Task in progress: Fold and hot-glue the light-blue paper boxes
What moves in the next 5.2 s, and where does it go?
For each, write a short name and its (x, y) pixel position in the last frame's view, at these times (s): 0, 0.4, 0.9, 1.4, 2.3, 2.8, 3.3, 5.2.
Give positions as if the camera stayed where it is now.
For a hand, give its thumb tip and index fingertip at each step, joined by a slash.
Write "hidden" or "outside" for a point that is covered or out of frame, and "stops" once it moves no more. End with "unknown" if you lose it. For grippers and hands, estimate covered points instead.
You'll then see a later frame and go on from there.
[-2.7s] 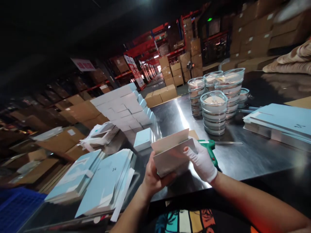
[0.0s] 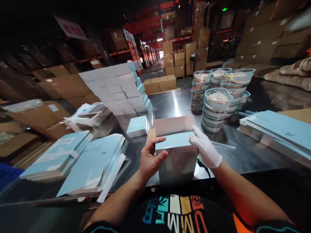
light-blue paper box: (176, 152) (176, 155) (174, 155) (146, 112) (170, 138) (179, 149) (179, 147) (174, 146)
green hot glue gun: (202, 164) (202, 164) (202, 164) (202, 164) (202, 164) (202, 164) (202, 164) (180, 149)
clear cosmetic case with light-blue trim: (218, 100) (218, 100) (218, 100) (217, 99) (220, 116) (211, 129) (177, 142) hidden
left hand: (167, 150)/(164, 139) (166, 156)/(161, 139) (170, 159)/(167, 152) (133, 134)/(117, 124) (165, 154)/(151, 140) (168, 163)/(161, 148) (169, 166)/(162, 147) (172, 155)/(166, 145)
right hand: (189, 133)/(183, 125) (186, 158)/(185, 140) (181, 158)/(173, 145) (217, 103)/(220, 99) (225, 104)/(223, 112) (217, 112)/(214, 116) (186, 159)/(193, 133) (180, 160)/(181, 159)

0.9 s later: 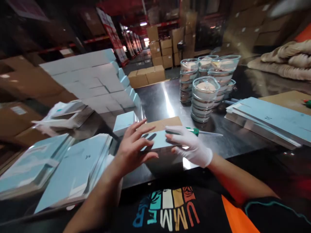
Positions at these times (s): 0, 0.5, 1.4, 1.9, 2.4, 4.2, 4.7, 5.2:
light-blue paper box: (163, 150) (129, 106) (160, 131) (170, 142) (170, 140) (164, 140) (159, 147) (166, 143)
green hot glue gun: (192, 131) (192, 131) (192, 131) (192, 131) (192, 131) (168, 143) (188, 131) (178, 132)
clear cosmetic case with light-blue trim: (206, 88) (206, 87) (207, 105) (198, 120) (166, 135) hidden hidden hidden
left hand: (159, 154)/(156, 148) (115, 133)/(94, 122) (155, 149)/(140, 136) (160, 156)/(151, 142) (161, 160)/(152, 142) (162, 149)/(155, 140) (151, 144)/(146, 137) (158, 152)/(155, 140)
right hand: (170, 152)/(160, 140) (205, 92)/(208, 88) (212, 91)/(210, 100) (204, 101)/(201, 106) (176, 152)/(182, 125) (170, 153)/(171, 152) (189, 125)/(185, 136) (176, 132)/(174, 124)

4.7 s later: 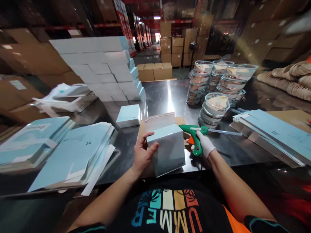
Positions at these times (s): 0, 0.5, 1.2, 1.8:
light-blue paper box: (165, 146) (173, 143) (167, 148) (169, 142)
left hand: (158, 142)/(153, 134) (165, 151)/(161, 138) (162, 156)/(166, 149) (155, 156)/(151, 141)
right hand: (196, 128)/(189, 138) (185, 133)/(182, 125) (180, 151)/(175, 149) (177, 151)/(180, 133)

